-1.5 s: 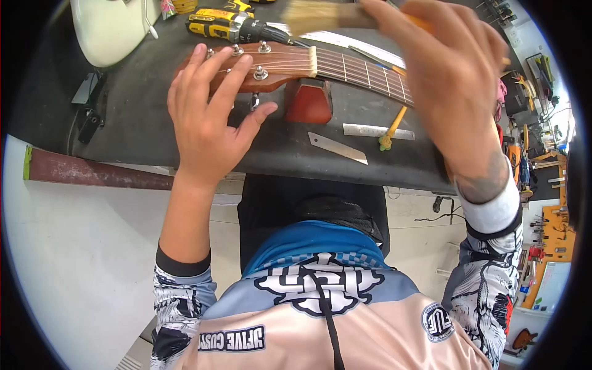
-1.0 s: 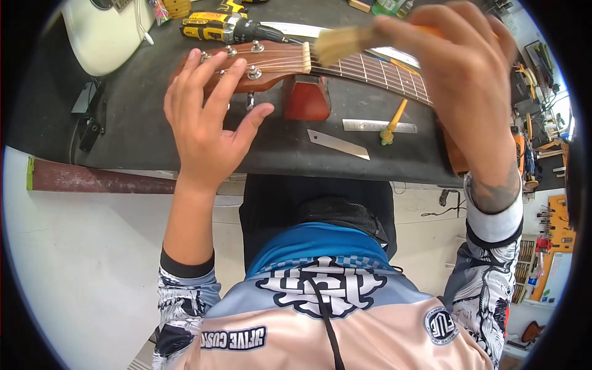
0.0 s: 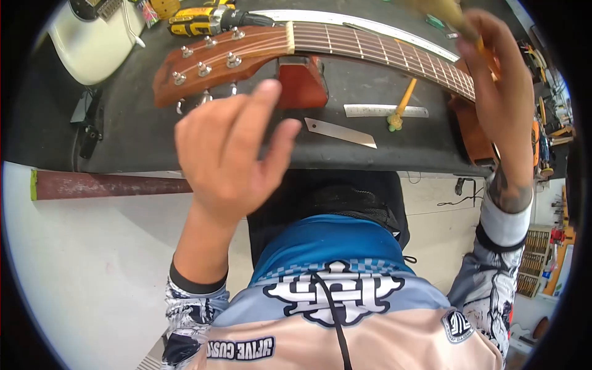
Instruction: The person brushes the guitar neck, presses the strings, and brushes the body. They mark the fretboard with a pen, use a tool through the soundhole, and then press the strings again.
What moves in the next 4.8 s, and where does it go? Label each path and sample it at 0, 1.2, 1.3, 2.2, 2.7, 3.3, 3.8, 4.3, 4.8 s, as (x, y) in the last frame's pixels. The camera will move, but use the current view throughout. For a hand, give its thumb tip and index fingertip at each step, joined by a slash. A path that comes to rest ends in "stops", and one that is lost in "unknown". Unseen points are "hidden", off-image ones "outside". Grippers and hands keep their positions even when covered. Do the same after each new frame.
paintbrush with orange handle and pale bristles: (465, 30) (409, 104) (410, 104) (409, 104) (409, 105) (409, 105) (402, 102) (398, 97) (397, 99)
left hand: (279, 118)/(263, 81) (302, 78)/(327, 45) (302, 79)/(328, 47) (306, 77)/(325, 50) (310, 75)/(325, 50) (295, 69)/(319, 42) (310, 70)/(334, 42) stops
right hand: (455, 47)/(458, 20) (392, 82)/(369, 58) (393, 81)/(368, 57) (392, 81)/(368, 56) (393, 78)/(371, 55) (395, 78)/(373, 54) (392, 88)/(383, 66) (391, 89)/(379, 59) (391, 86)/(381, 60)

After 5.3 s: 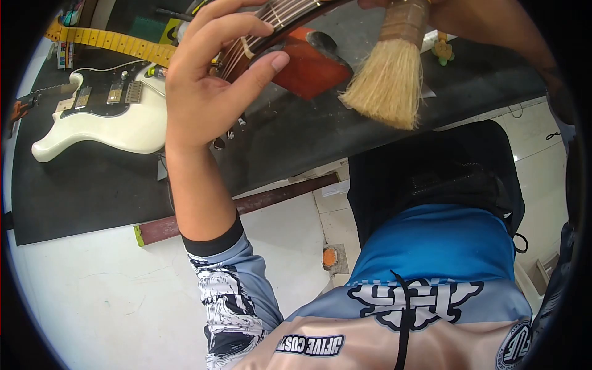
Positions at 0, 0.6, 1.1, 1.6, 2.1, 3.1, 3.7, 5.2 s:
paintbrush with orange handle and pale bristles: (405, 22) (408, 21) (373, 52) (397, 2) outside outside outside outside
left hand: (278, 59)/(266, 25) (274, 65)/(261, 32) (252, 121)/(235, 84) (289, 127)/(270, 96) (307, 121)/(289, 88) (314, 117)/(295, 86) (306, 111)/(285, 82) (305, 112)/(283, 83)
right hand: (392, 18)/outside (390, 1)/outside (342, 42)/(272, 61) (360, 10)/(300, 11) (359, 5)/(305, 5) (355, 3)/(303, 0) outside/(293, 1) (351, 2)/(299, 3)

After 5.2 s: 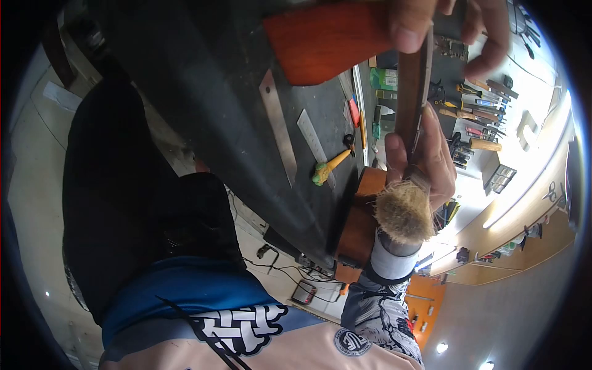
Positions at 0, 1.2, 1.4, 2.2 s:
paintbrush with orange handle and pale bristles: (413, 185) (373, 260) stops
left hand: (328, 84)/(389, 75) (355, 70)/(465, 46) (353, 57)/(483, 34) unknown
right hand: (390, 130)/(415, 102) (369, 256)/(380, 247) (367, 258)/(379, 249) (371, 254)/(373, 252)

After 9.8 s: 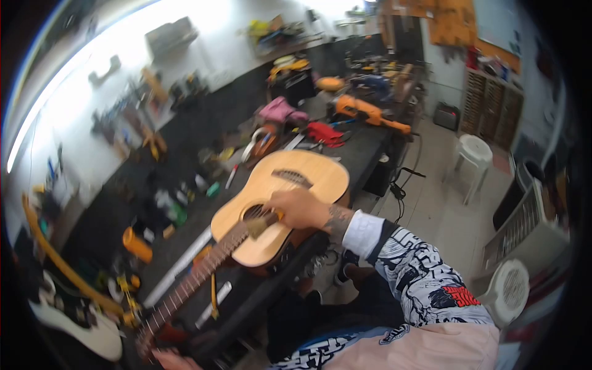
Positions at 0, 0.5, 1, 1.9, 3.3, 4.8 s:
paintbrush with orange handle and pale bristles: (269, 220) (236, 259) (245, 250) (251, 241) (244, 263) (247, 254)
left hand: (149, 348)/(155, 339) (171, 343)/(158, 341) (192, 332)/(177, 327) (220, 317)/(201, 301) (173, 329)/(143, 313) (184, 319)/(181, 298)
right hand: (280, 217)/(267, 212) (228, 261)/(210, 260) (239, 250)/(222, 248) (245, 243)/(231, 238) (242, 262)/(215, 258) (245, 263)/(220, 258)

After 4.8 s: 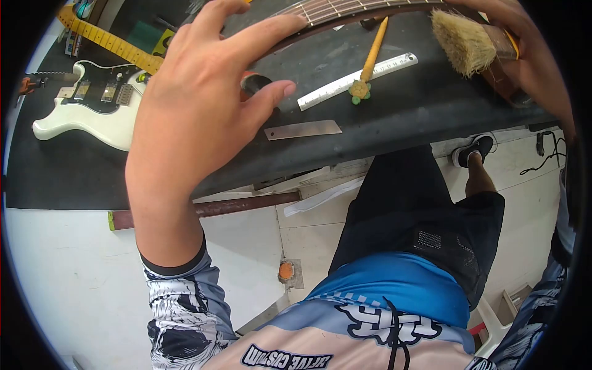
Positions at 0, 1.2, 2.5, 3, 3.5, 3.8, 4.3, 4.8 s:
paintbrush with orange handle and pale bristles: (500, 43) (499, 43) (373, 104) stops
left hand: (283, 82)/(307, 20) (274, 80)/(298, 18) (303, 59)/outside (303, 66)/(281, 5) (324, 81)/(286, 10) (319, 79)/(284, 4) (393, 70)/outside (390, 82)/(316, 1)
right hand: (486, 53)/(449, 4) (483, 50)/(458, 9) (490, 109)/(470, 65) unknown

